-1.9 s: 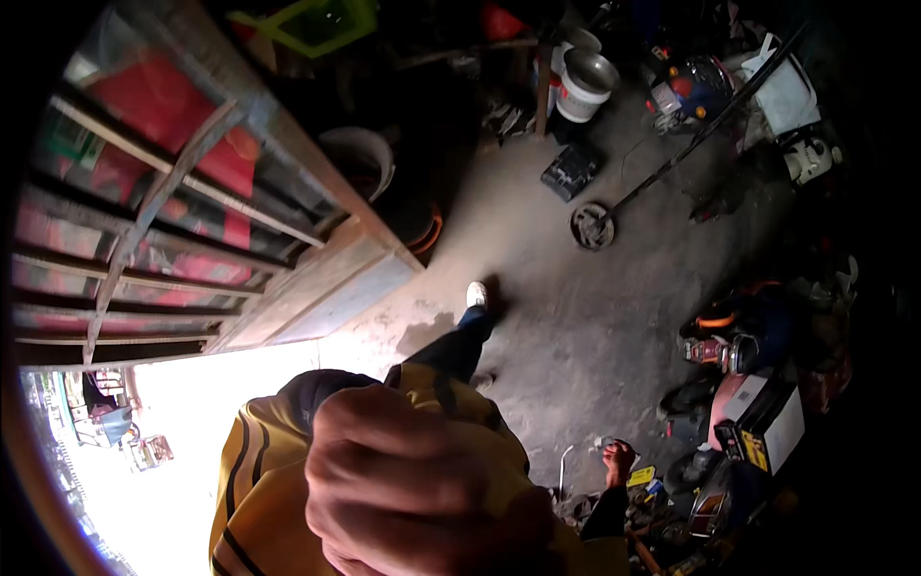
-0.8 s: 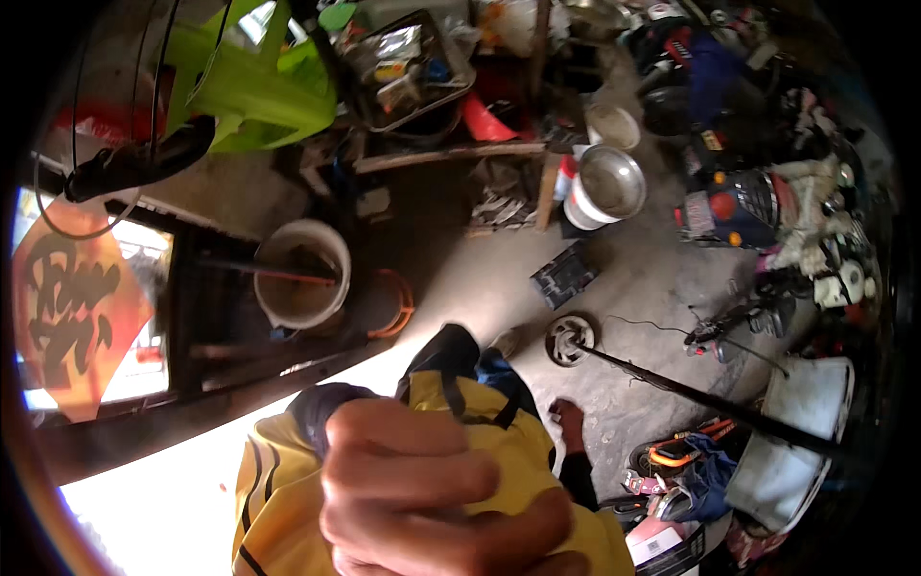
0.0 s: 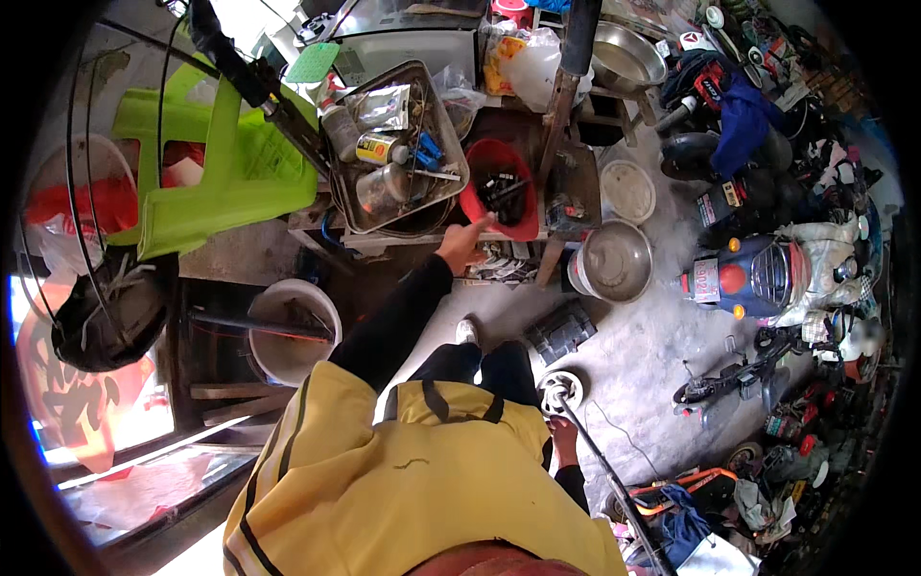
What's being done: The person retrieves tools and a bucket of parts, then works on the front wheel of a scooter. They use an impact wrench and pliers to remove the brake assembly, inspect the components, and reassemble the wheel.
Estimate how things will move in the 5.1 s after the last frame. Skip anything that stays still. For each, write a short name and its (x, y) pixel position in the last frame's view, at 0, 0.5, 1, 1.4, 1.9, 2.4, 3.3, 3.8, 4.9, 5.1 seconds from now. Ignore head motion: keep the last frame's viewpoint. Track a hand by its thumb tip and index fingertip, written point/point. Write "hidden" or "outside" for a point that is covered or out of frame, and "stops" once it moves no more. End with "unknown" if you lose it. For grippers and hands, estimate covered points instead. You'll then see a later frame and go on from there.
red hard hat holding sockets: (499, 189) (484, 199) (505, 226) (497, 306) (430, 455) (453, 482) (321, 500) (274, 500) (189, 437) (179, 428)
cordless impact wrench: (567, 210) (567, 210) (567, 210) (561, 206) (586, 259) (497, 301) (289, 389) hidden hidden hidden
left hand: (488, 218)/(483, 232) (467, 223)/(466, 220) (477, 252)/(475, 264) (481, 347)/(484, 358) (456, 475)/(458, 473) (478, 478)/(477, 475) (342, 493)/(343, 491) (292, 487)/(293, 488) (199, 429)/(199, 427) (188, 425)/(188, 422)
right hand: (550, 420)/(548, 417) (573, 324)/(575, 321) (552, 204)/(564, 197) (552, 194)/(557, 189) (588, 247)/(589, 245) (498, 305)/(509, 305) (309, 388)/(311, 384) (273, 384)/(279, 383) (187, 347)/(190, 344) (178, 338)/(180, 335)

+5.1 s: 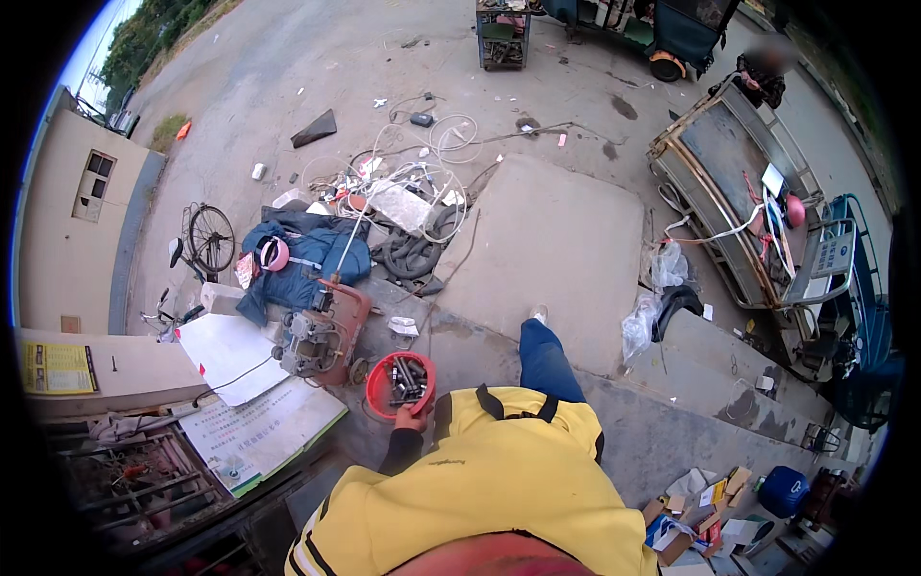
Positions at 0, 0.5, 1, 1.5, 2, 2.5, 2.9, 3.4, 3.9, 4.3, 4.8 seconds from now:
red hard hat holding sockets: (400, 386) (444, 314) (447, 244) (454, 183) (427, 134) (400, 91) (388, 48) (377, 13) outside outside (500, 8)
cordless impact wrench: hidden (652, 272) (620, 251) (586, 128) (532, 83) (496, 51) (475, 46) (448, 33) (453, 4) outside outside
left hand: (411, 406)/(417, 399) (459, 327)/(458, 328) (464, 252)/(467, 252) (471, 183)/(468, 183) (445, 129)/(443, 131) (404, 85)/(404, 88) (388, 55)/(389, 58) (380, 18)/(381, 18) outside outside (494, 2)/(492, 4)
right hand: (586, 454)/(590, 466) (640, 275)/(646, 288) (604, 267)/(608, 271) (582, 134)/(589, 133) (529, 91)/(530, 91) (486, 55)/(488, 57) (465, 49)/(467, 50) (432, 35)/(437, 35) (447, 3)/(445, 3) outside outside

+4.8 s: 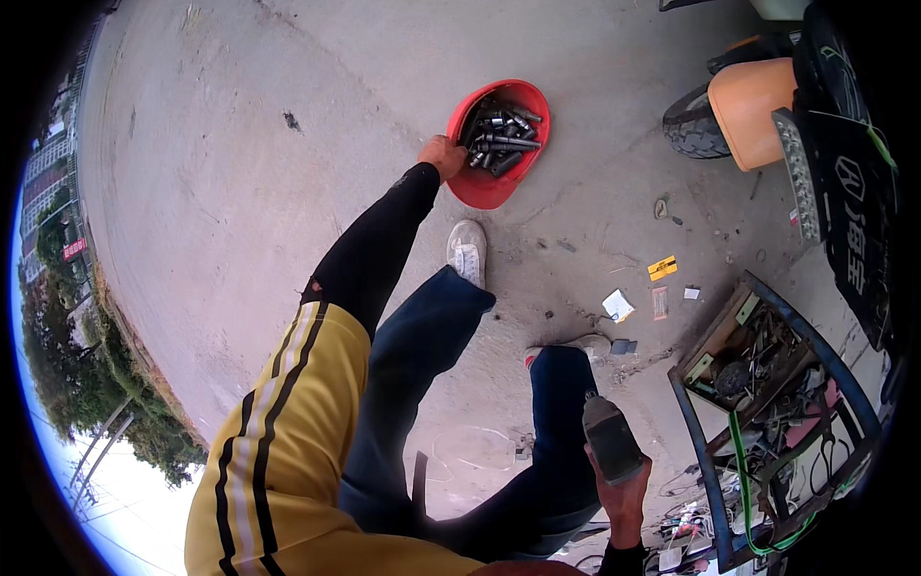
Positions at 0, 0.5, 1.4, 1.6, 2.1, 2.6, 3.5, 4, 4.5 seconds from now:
red hard hat holding sockets: (498, 141) (483, 153) stops
cordless impact wrench: (612, 441) (639, 303) (686, 289) (687, 279) (658, 247) (682, 233) (698, 274) (726, 257) (753, 220)
long dark metal socket: hidden hidden hidden hidden hidden (556, 154) (692, 213) (723, 199) (761, 168)
left hand: (458, 149)/(450, 155) (469, 164)/(474, 141) (482, 135)/(484, 122) (486, 142)/(492, 130) (478, 153)/(490, 143) (566, 155)/(562, 126) (716, 196)/(694, 202) (697, 177)/(662, 150) (711, 146)/(706, 81)
right hand: (595, 452)/(607, 441) (611, 308)/(622, 300) (667, 277)/(664, 270) (667, 269)/(664, 264) (633, 244)/(637, 247) (659, 232)/(657, 232) (677, 265)/(685, 256) (712, 248)/(708, 244) (751, 207)/(738, 203)

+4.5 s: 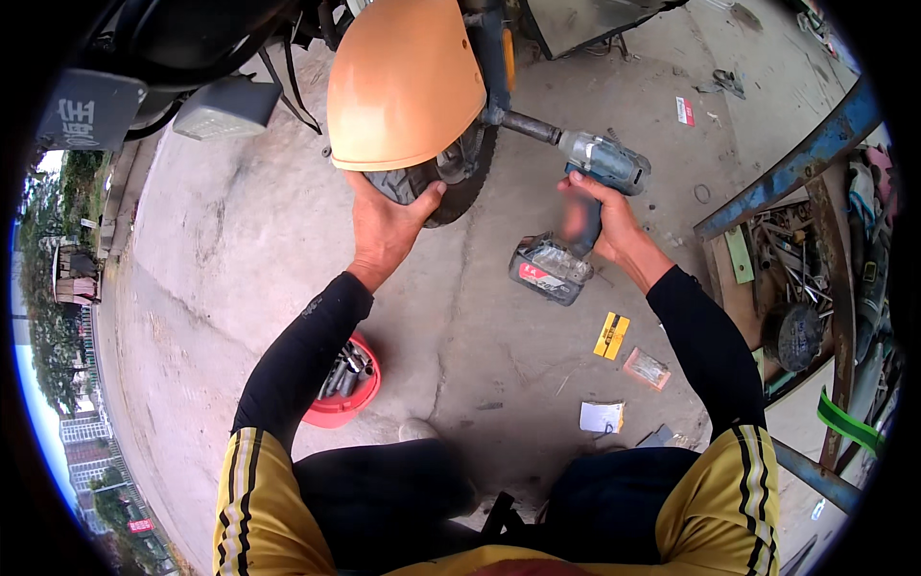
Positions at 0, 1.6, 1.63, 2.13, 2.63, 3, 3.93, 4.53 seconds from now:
cordless impact wrench: (597, 176) (588, 176) (588, 176) (594, 174) (603, 164) (606, 157) (619, 152) (644, 146)
long dark metal socket: (531, 127) (515, 130) (515, 130) (523, 130) (529, 127) (530, 126) (567, 120) hidden
left hand: (440, 184)/(369, 146) (415, 180)/(351, 146) (415, 180)/(352, 147) (424, 184)/(359, 154) (434, 187)/(369, 160) (438, 188)/(372, 161) (482, 214)/(412, 167) (491, 221)/(424, 165)
right hand: (574, 170)/(567, 187) (553, 190)/(565, 193) (554, 189)/(566, 193) (567, 182)/(569, 191) (575, 175)/(577, 185) (580, 170)/(587, 179) (591, 155)/(596, 164) (617, 155)/(623, 160)

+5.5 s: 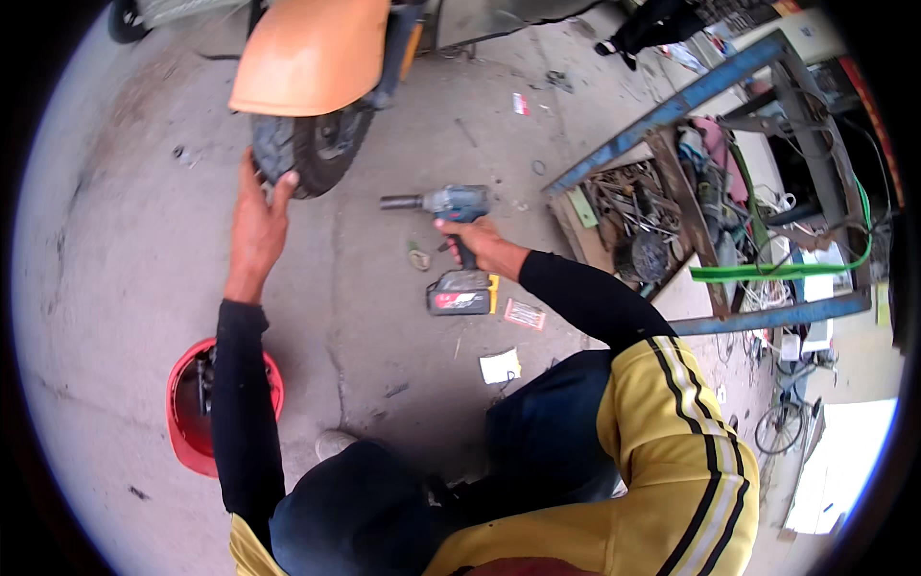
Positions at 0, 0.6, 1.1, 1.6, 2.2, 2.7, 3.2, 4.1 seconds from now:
cordless impact wrench: (459, 213) (420, 263) (438, 258) stops
long dark metal socket: (401, 202) (367, 262) (380, 259) stops
left hand: (292, 171)/(257, 146) (277, 167)/(249, 143) (337, 216)/(314, 187) (474, 177)/(486, 176) (745, 105)/(773, 110) unknown
right hand: (437, 224)/(450, 234) (420, 293)/(431, 282) (680, 288)/(698, 273) (813, 295)/(829, 301) (765, 303)/(783, 300) (758, 302)/(771, 285) (765, 291)/(786, 288) (774, 281)/(790, 282)

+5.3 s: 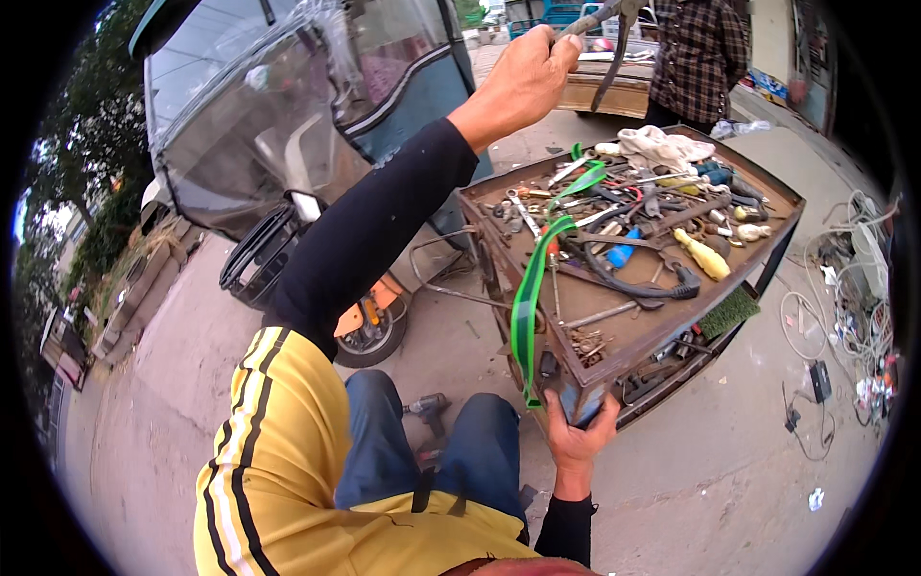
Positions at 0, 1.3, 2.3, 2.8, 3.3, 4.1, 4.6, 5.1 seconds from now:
cordless impact wrench: (430, 410) (430, 410) (430, 410) (430, 410) (430, 410) (430, 423) (435, 361) (425, 353)
long dark metal socket: (406, 409) (406, 409) (406, 409) (406, 409) (406, 409) (392, 418) (400, 346) (393, 337)
long metal pliers: (602, 20) (313, 359) (356, 369) (355, 362) (349, 355) hidden hidden hidden
left hand: (571, 46)/(557, 61) (316, 361)/(321, 350) (348, 391)/(357, 375) (347, 374)/(356, 356) (348, 370)/(353, 357) (336, 363)/(342, 366) stops
right hand: (545, 398)/(594, 385) (630, 422)/(679, 409) (366, 368)/(392, 359) (360, 374)/(380, 360) (357, 381)/(377, 363) (422, 434)/(429, 435) (422, 366)/(427, 374) (415, 353)/(415, 362)

